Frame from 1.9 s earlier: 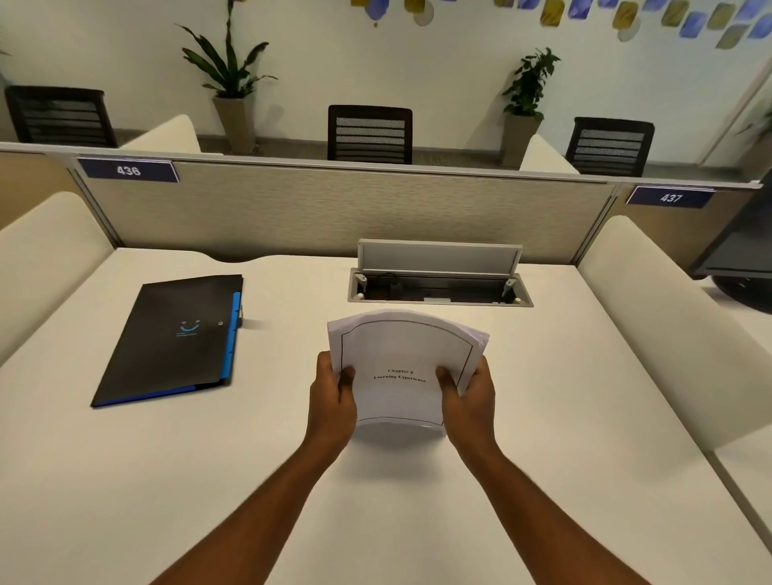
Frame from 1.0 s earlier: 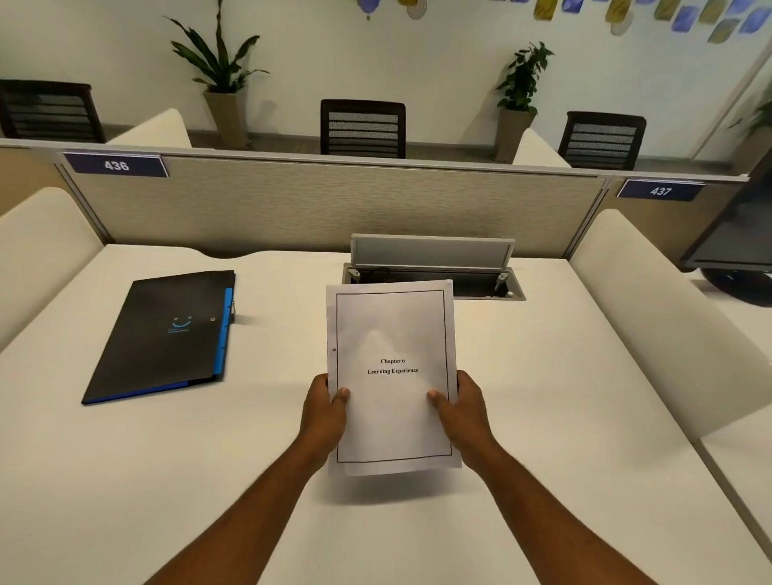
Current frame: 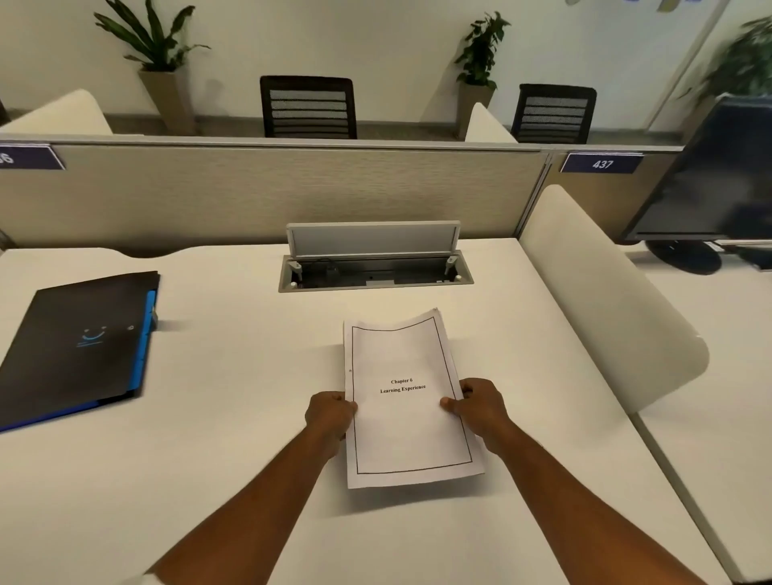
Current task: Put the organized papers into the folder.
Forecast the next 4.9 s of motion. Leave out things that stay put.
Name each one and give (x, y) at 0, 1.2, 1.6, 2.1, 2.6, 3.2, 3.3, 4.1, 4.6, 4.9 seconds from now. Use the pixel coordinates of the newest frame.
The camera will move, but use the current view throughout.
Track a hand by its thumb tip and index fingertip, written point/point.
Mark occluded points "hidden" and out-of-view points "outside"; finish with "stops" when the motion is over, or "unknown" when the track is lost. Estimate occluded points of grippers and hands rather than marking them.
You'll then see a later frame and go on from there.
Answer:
black and blue smiley folder: (75, 345) (75, 345) (75, 345) (75, 345) (74, 343) (106, 361) (120, 363) (241, 449) (247, 472) (261, 458)
left hand: (355, 407)/(358, 403) (357, 412)/(341, 407) (273, 412)/(267, 411) (77, 409)/(82, 406) (18, 391)/outside (20, 388)/(12, 411) (28, 389)/(27, 414) (251, 442)/(218, 429) (326, 473)/(268, 426) (271, 444)/(261, 402)
right hand: (441, 403)/(449, 401) (445, 389)/(457, 381) (377, 400)/(382, 394) (220, 394)/(226, 389) (138, 372)/(163, 373) (167, 391)/(160, 387) (174, 400)/(174, 393) (303, 442)/(288, 439) (318, 444)/(311, 449) (326, 440)/(313, 439)

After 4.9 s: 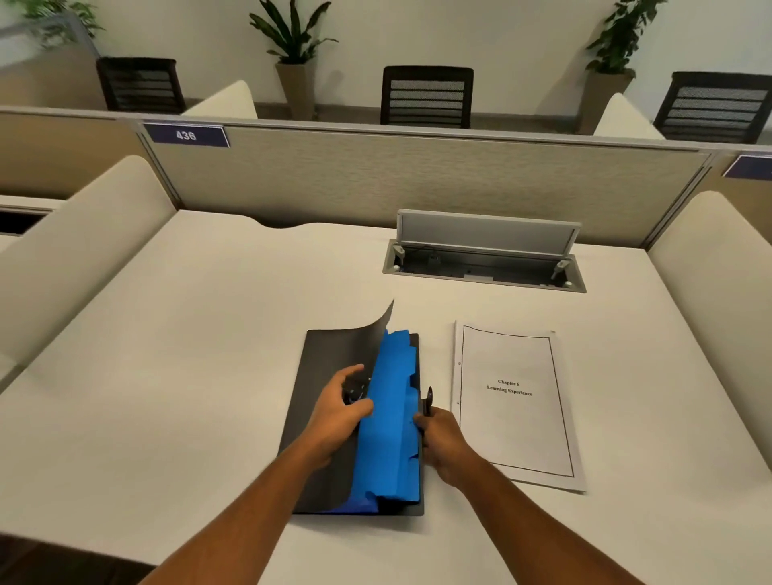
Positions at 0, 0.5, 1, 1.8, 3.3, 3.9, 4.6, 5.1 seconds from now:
stack of white printed papers: (513, 399) (513, 399) (513, 399) (507, 396) (426, 386) (387, 387) (375, 385) (375, 382)
black and blue smiley folder: (356, 419) (340, 409) (337, 410) (327, 406) (322, 397) (318, 406) (338, 403) (346, 406)
left hand: (371, 407)/(366, 368) (343, 391)/(372, 377) (411, 413)/(384, 381) (456, 425)/(383, 394) (336, 384)/(343, 361) (344, 396)/(348, 365) (362, 389)/(359, 355) (366, 391)/(366, 357)
right hand: (415, 417)/(403, 413) (449, 389)/(445, 380) (517, 418)/(571, 428) (518, 417)/(562, 421) (466, 399)/(460, 377) (425, 396)/(416, 381) (375, 394)/(389, 375) (386, 384)/(371, 394)

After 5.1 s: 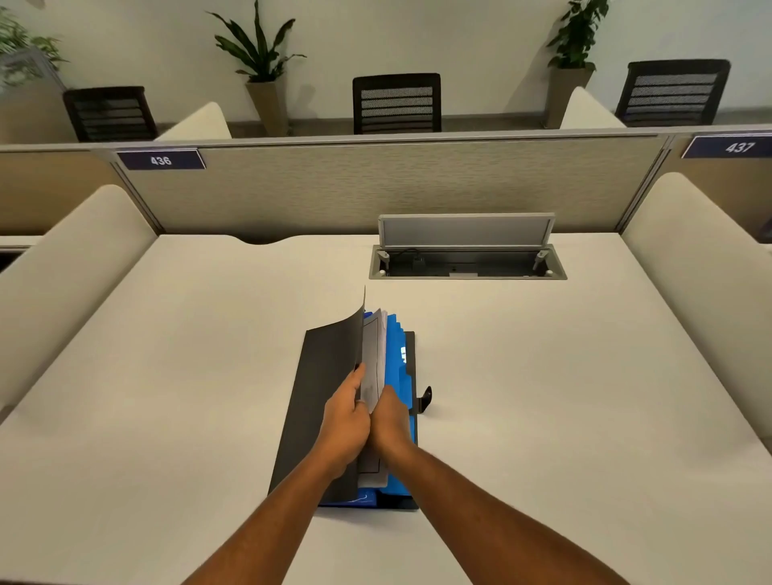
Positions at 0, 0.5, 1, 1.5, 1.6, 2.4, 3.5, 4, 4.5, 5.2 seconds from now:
stack of white printed papers: (372, 386) (385, 397) hidden hidden hidden hidden hidden hidden hidden hidden
black and blue smiley folder: (345, 413) (346, 409) (345, 410) (357, 409) (357, 409) (356, 410) (356, 409) (364, 408) (339, 355) (309, 288)
left hand: (363, 395)/(360, 362) (376, 399)/(370, 364) (406, 417)/(381, 382) (397, 439)/(388, 397) (403, 446)/(389, 398) (404, 447)/(387, 398) (311, 419)/(292, 404) (311, 408)/(302, 400) (283, 366)/(287, 347) (270, 298)/(266, 275)
right hand: (382, 387)/(368, 399) (395, 395)/(403, 384) (434, 397)/(429, 388) (414, 397)/(417, 388) (411, 396)/(415, 389) (405, 411)/(405, 398) (412, 417)/(414, 421) (424, 412)/(426, 410) (395, 356)/(398, 354) (354, 290)/(359, 290)

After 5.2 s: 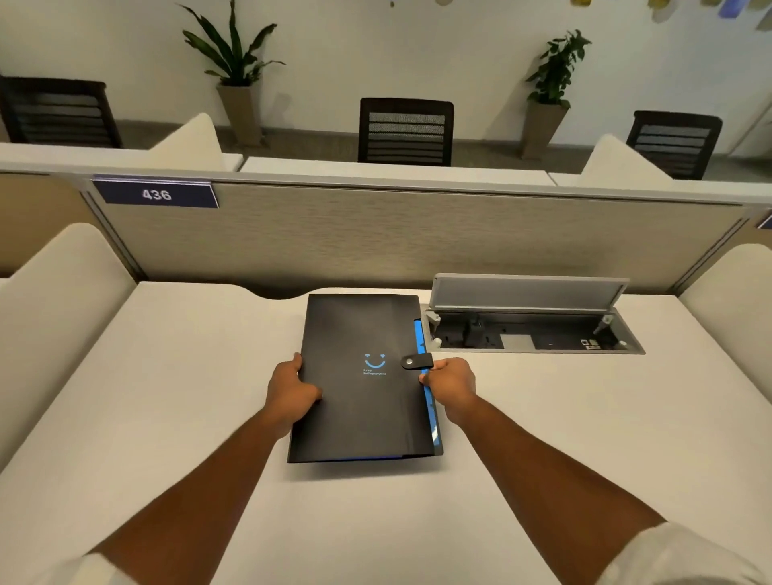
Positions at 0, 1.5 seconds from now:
black and blue smiley folder: (365, 373) (368, 349)
left hand: (319, 391)/(308, 356) (340, 372)/(311, 341)
right hand: (421, 373)/(427, 374) (421, 356)/(432, 353)

